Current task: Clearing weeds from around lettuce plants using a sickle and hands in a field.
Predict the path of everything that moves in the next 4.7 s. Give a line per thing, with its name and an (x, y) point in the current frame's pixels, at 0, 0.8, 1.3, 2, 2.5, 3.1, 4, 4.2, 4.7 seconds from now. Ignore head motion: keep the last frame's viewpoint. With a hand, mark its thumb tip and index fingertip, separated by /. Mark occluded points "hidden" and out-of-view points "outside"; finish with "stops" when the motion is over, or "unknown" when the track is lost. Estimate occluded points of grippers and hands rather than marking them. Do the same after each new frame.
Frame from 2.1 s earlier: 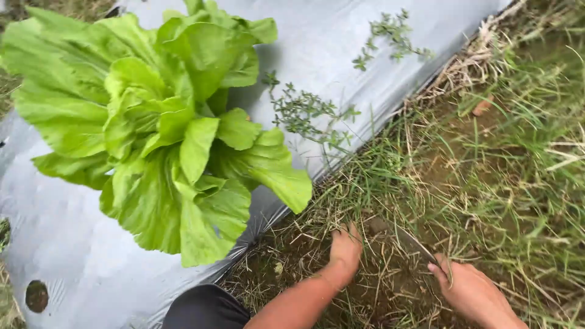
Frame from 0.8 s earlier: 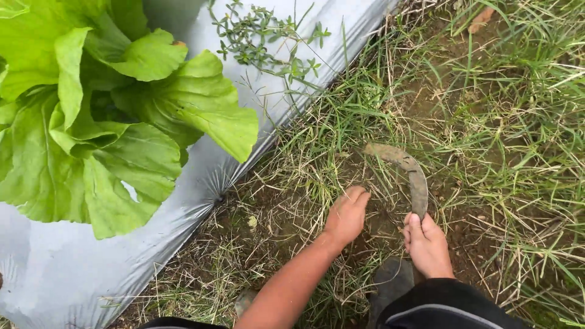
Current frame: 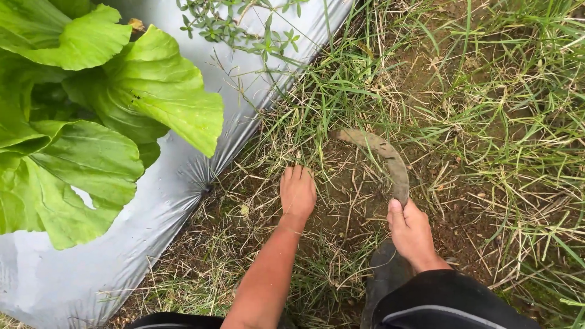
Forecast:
curved sickle with wooden handle: (397, 168) (388, 172) (375, 177) (373, 181) (384, 180) (362, 171) (373, 166) (372, 162) (356, 162)
handful of grassy weeds: hidden (301, 160) (300, 161) (299, 169) (301, 174) (296, 176) (295, 177) (295, 179) (284, 174)
left hand: (312, 176)/(308, 176) (311, 169)/(311, 167) (308, 172)/(309, 169) (310, 177)/(309, 175) (311, 182)/(307, 176) (304, 177)/(300, 179) (303, 182)/(300, 183) (303, 187)/(299, 186) (298, 173)/(299, 177)
right hand: (397, 201)/(389, 218) (389, 204)/(383, 219) (382, 203)/(384, 223) (383, 210)/(387, 228) (389, 213)/(394, 229) (377, 194)/(381, 203) (379, 195)/(381, 213) (378, 189)/(382, 209) (371, 184)/(380, 193)

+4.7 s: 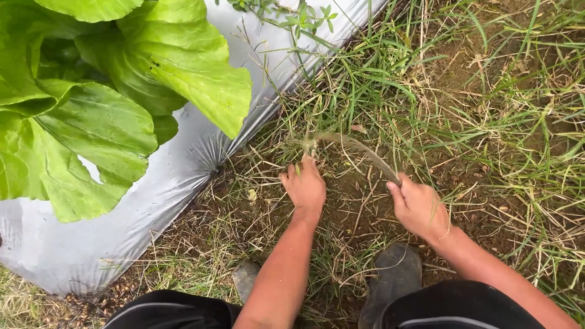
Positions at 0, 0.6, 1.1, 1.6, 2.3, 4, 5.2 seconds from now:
handful of grassy weeds: (298, 163) (298, 165) (298, 165) (296, 170) hidden (294, 160) outside
left hand: (313, 163)/(313, 168) (312, 167)/(312, 170) (309, 165)/(310, 168) (309, 173)/(309, 177) (339, 184)/(313, 156) (311, 162)/(310, 164) outside/(111, 306)
right hand: (390, 185)/(398, 195) (390, 183)/(392, 186) (383, 189)/(387, 185) (383, 189)/(386, 197) (397, 188)/(395, 198) (375, 199)/(378, 202) unknown

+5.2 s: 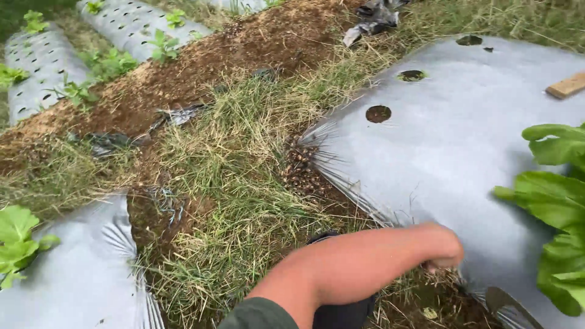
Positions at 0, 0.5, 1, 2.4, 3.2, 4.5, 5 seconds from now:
handful of grassy weeds: (444, 273) (470, 260) outside hidden hidden hidden hidden
left hand: (451, 284)/(454, 270) (458, 249)/(453, 252) outside outside outside outside outside

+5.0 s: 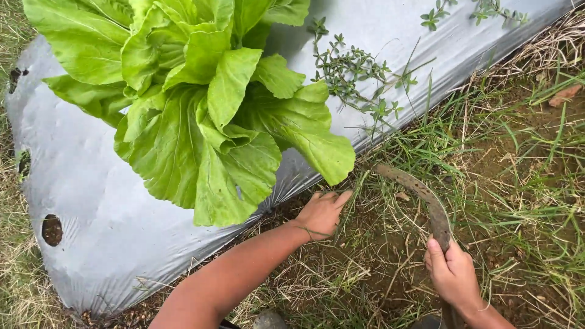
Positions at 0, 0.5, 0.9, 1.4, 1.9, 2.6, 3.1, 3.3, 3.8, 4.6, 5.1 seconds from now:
curved sickle with wooden handle: (436, 210) (415, 214) (386, 219) (391, 217) (383, 220) (394, 229) (425, 215) (407, 218) (384, 216) (471, 210) (459, 207)
left hand: (331, 224)/(355, 197) (339, 219)/(322, 217) (338, 220)/(329, 218) (343, 213)/(334, 213) (331, 225)/(332, 220) (345, 240)/(337, 250) (346, 204)/(348, 199) (341, 206)/(338, 207) (333, 206)/(326, 208) (370, 188)/(366, 184) (398, 195)/(391, 189)
right hand: (430, 246)/(426, 260) (423, 247)/(420, 254) (404, 246)/(409, 254) (410, 246)/(415, 254) (406, 243)/(410, 247) (415, 254)/(422, 261) (434, 245)/(434, 260) (420, 243)/(420, 258) (403, 237)/(403, 245) (466, 242)/(457, 265) (459, 238)/(454, 255)

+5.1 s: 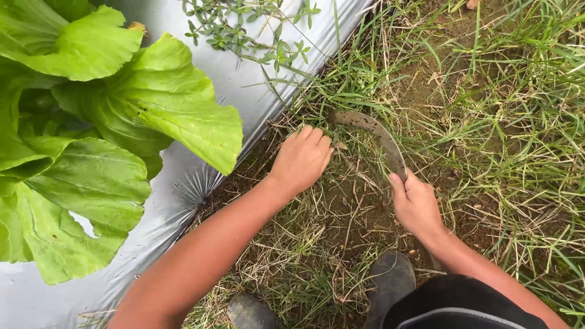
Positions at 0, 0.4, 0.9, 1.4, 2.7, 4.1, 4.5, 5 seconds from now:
curved sickle with wooden handle: (389, 146) (394, 143) (391, 144) (390, 150) (390, 149) (370, 146) (374, 142) (372, 151)
left hand: (328, 149)/(321, 144) (314, 125)/(311, 124) (314, 123)/(308, 128) (315, 140)/(313, 134) (315, 131)/(322, 148) (315, 148)/(322, 158) stops
right hand: (394, 178)/(393, 196) (390, 176)/(388, 194) (382, 177)/(380, 190) (386, 180)/(382, 195) (389, 181)/(388, 196) (385, 176)/(389, 161) (391, 173)/(387, 172) (387, 171)/(389, 179)

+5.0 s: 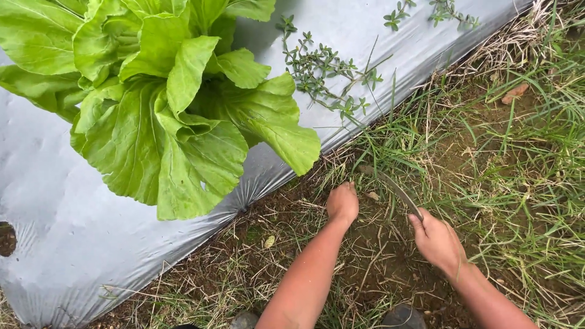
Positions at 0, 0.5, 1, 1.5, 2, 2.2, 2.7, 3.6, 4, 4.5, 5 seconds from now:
curved sickle with wooden handle: (402, 196) (399, 195) (402, 197) (407, 193) (406, 192) (406, 186) (385, 187) (391, 189) (404, 189) (419, 188) (454, 192)
left hand: (352, 183)/(356, 194) (354, 183)/(355, 195) (354, 183)/(356, 195) (353, 186)/(355, 198) (352, 190)/(343, 186) (348, 175)/(332, 165) (336, 181)/(332, 176) (340, 213)/(336, 207) (368, 221)/(362, 227) (356, 194)/(353, 182) (375, 185)/(383, 157)
right hand: (414, 216)/(414, 224) (411, 218)/(414, 227) (411, 220)/(412, 230) (415, 221)/(412, 229) (411, 221)/(411, 232) (409, 215)/(407, 228) (394, 212)/(398, 222) (399, 216)/(401, 206) (409, 218)/(406, 232) (418, 220)/(415, 236) (443, 219)/(433, 241)

